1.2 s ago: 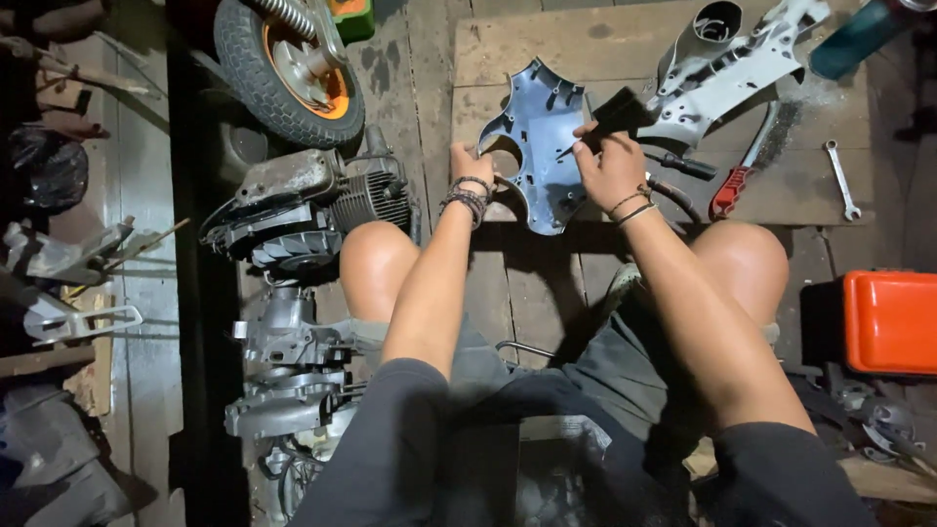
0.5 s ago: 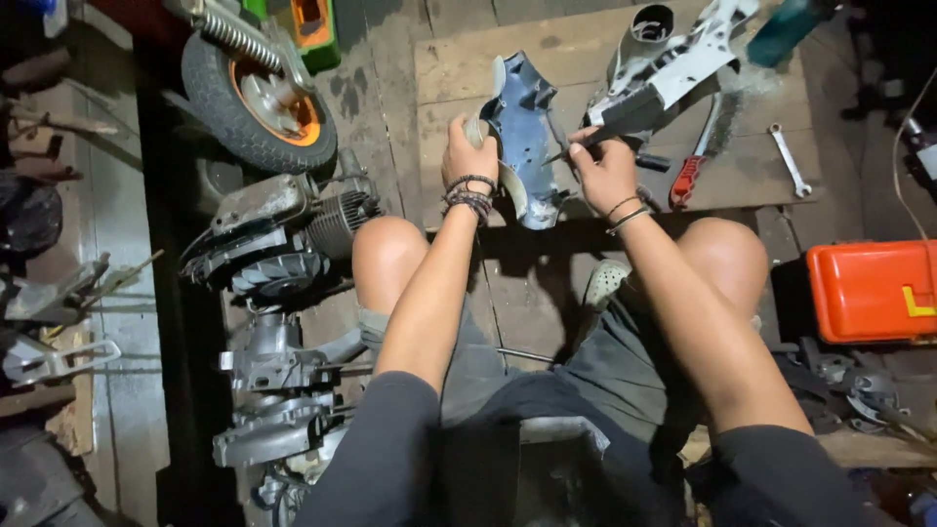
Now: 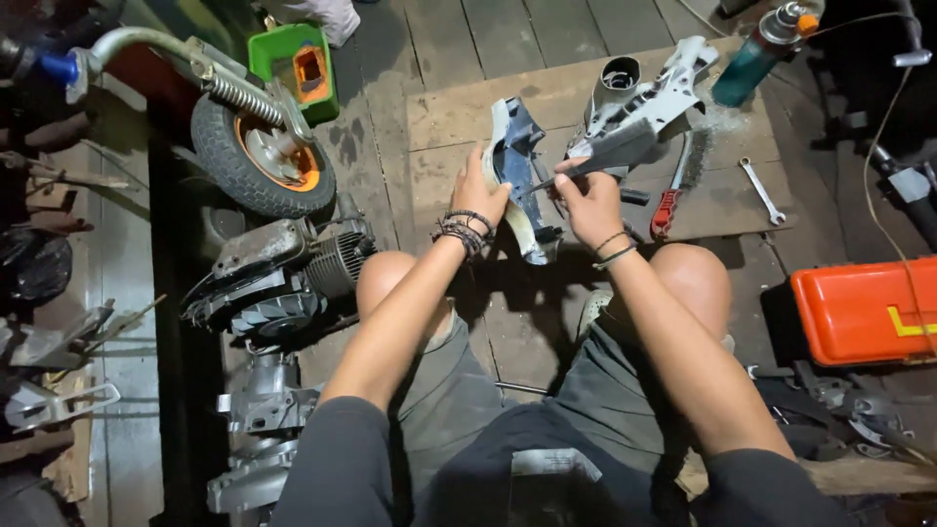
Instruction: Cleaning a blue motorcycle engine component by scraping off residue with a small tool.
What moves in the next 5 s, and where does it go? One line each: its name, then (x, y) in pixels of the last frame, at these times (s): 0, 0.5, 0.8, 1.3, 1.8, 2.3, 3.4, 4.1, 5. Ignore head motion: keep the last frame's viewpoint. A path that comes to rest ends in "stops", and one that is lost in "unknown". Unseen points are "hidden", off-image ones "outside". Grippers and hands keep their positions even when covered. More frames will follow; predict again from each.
black flat scraping tool with thin handle: (602, 160) (602, 167) (591, 168) (597, 158) (595, 159) (595, 161) (592, 177) (588, 167) (590, 169)

